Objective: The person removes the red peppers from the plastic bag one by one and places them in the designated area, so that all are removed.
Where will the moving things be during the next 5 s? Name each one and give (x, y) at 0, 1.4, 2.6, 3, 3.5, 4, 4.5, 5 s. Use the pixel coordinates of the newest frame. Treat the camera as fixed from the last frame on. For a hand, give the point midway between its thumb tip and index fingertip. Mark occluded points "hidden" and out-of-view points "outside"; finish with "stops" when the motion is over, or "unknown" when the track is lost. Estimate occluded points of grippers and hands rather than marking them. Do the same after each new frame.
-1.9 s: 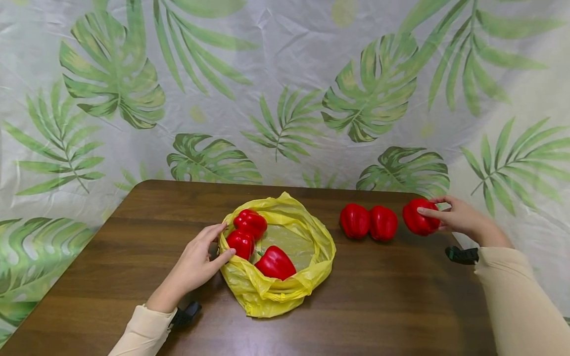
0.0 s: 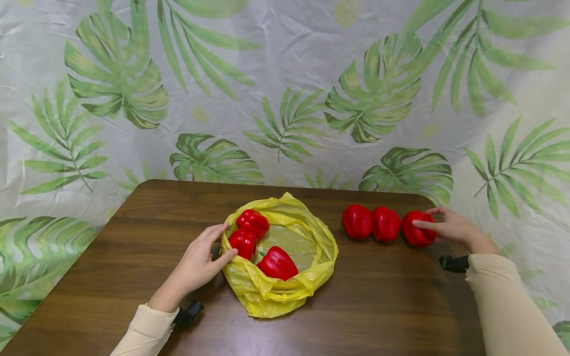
red bell pepper: (419, 228) (412, 231) (405, 234) stops
right hand: (424, 217) (417, 216) (404, 193) (378, 188) (346, 193) (308, 214) (281, 244) (277, 255)

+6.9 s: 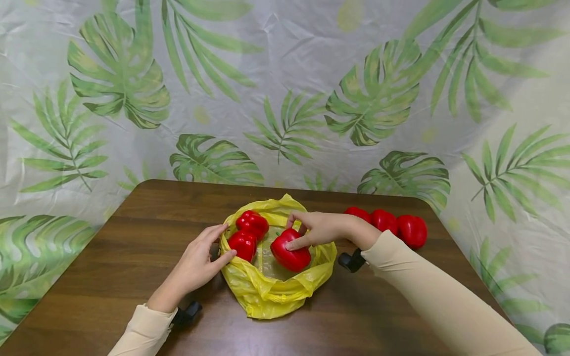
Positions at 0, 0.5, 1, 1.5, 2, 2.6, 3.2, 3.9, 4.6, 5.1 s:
red bell pepper: (290, 251) (305, 242) (322, 230) (340, 235) (358, 243) (364, 254) (365, 260) stops
right hand: (292, 238) (308, 228) (330, 217) (348, 221) (367, 230) (373, 241) (374, 248) stops

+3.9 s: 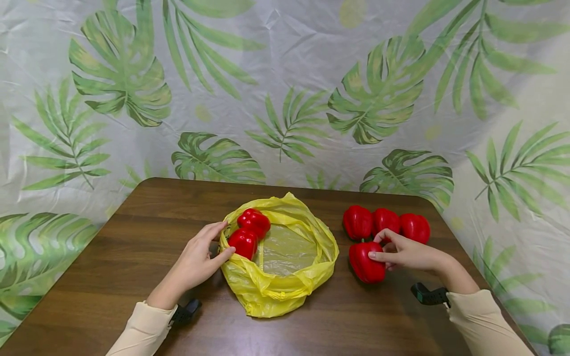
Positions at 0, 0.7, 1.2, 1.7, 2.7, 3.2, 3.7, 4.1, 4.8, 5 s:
right hand: (376, 250) (374, 248) (375, 247) (375, 230) (314, 202) (289, 203) (270, 209) (264, 215) (264, 220) (265, 221)

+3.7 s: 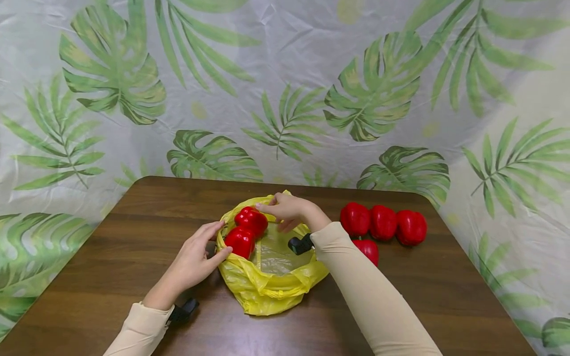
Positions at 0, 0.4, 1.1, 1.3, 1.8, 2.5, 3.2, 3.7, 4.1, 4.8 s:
red bell pepper: (251, 221) (251, 221) (251, 222) (253, 222) (262, 225) (270, 232) (268, 240) (267, 240) (271, 238) (284, 230)
right hand: (268, 207) (261, 213) (261, 219) (262, 219) (272, 217) (281, 226) (276, 229) (273, 231) (278, 228) (290, 219)

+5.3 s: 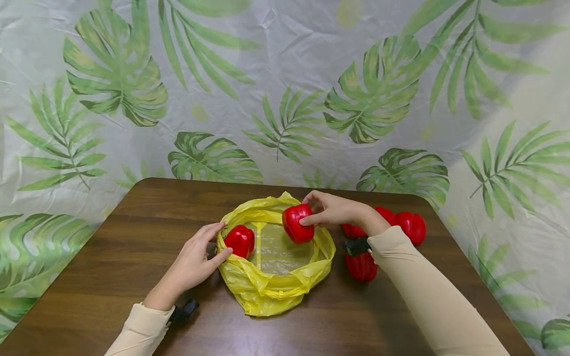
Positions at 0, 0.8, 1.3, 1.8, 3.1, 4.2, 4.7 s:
red bell pepper: (298, 223) (324, 219) (344, 221) (369, 225) (402, 247) (397, 262) (393, 261)
right hand: (305, 213) (333, 210) (353, 210) (378, 214) (415, 237) (408, 252) (402, 252)

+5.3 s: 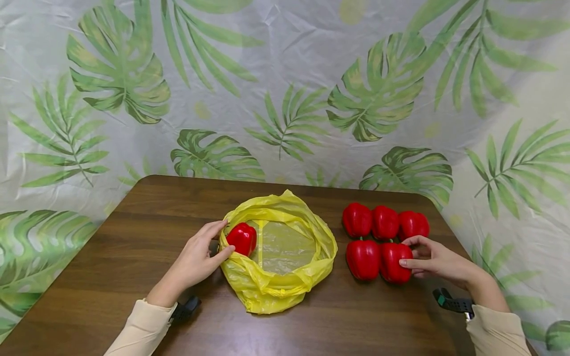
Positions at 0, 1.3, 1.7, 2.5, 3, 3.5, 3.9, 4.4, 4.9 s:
red bell pepper: (241, 238) (241, 238) (241, 238) (241, 238) (241, 238) (242, 240) (247, 241) (256, 243) (264, 239)
right hand: (404, 252) (387, 210) (352, 205) (273, 214) (250, 231) (246, 235) (254, 235) (261, 238) (267, 232)

